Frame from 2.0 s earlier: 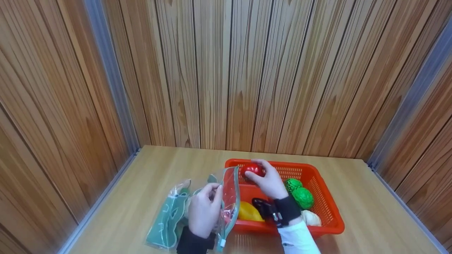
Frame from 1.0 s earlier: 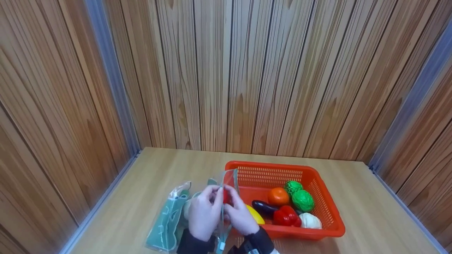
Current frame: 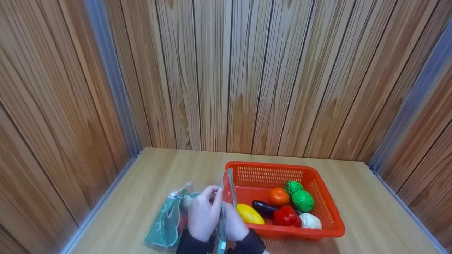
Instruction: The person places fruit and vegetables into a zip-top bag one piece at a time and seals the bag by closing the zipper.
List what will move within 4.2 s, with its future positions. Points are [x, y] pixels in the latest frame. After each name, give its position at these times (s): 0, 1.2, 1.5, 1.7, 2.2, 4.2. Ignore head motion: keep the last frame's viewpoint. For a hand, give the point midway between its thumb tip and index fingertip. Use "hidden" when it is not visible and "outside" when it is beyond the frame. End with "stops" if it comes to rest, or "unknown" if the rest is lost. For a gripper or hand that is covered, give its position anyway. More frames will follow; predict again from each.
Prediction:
dark purple eggplant: [265, 208] [265, 208] [262, 213] [259, 209] [261, 186] hidden
right hand: [212, 212] [255, 197] [259, 206] [258, 204] [261, 173] unknown

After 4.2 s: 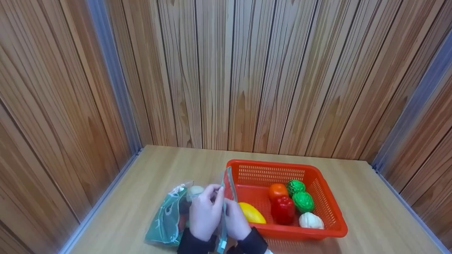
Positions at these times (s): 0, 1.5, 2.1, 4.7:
yellow mango: [251, 214] [251, 214] [247, 210] [186, 221]

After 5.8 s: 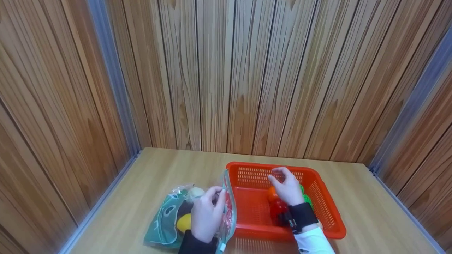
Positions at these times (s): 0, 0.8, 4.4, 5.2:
red bell pepper: [278, 211] [273, 213] [189, 203] [188, 203]
right hand: [274, 175] [268, 212] [213, 205] [256, 173]

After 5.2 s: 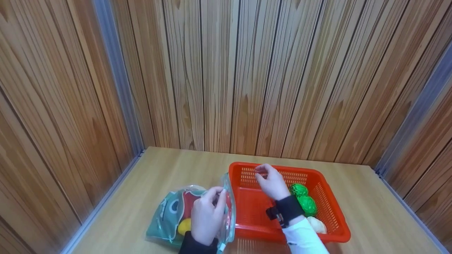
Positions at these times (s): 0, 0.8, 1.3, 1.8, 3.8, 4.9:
round orange fruit: hidden [272, 199] [265, 191] [255, 181] [194, 203] [194, 202]
right hand: [259, 174] [272, 198] [265, 192] [252, 180] [214, 213] [275, 170]

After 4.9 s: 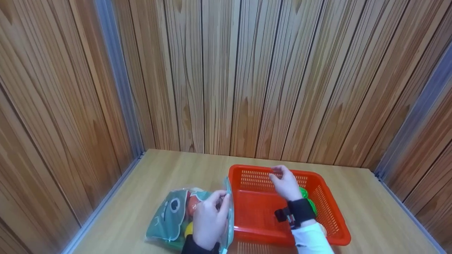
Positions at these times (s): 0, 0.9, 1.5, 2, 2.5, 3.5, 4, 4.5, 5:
bumpy green artichoke: [303, 193] [285, 192] [280, 179] [262, 183] [242, 205] hidden hidden [190, 217] [190, 217]
right hand: [275, 173] [287, 192] [279, 180] [260, 181] [235, 204] unknown

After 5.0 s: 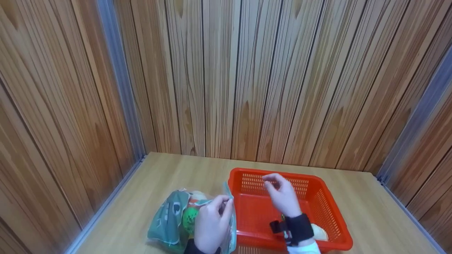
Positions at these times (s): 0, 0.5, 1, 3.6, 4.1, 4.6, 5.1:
green cabbage: [292, 219] [292, 219] [283, 223] hidden hidden [189, 219] [189, 219]
right hand: [266, 182] [283, 202] [278, 217] unknown

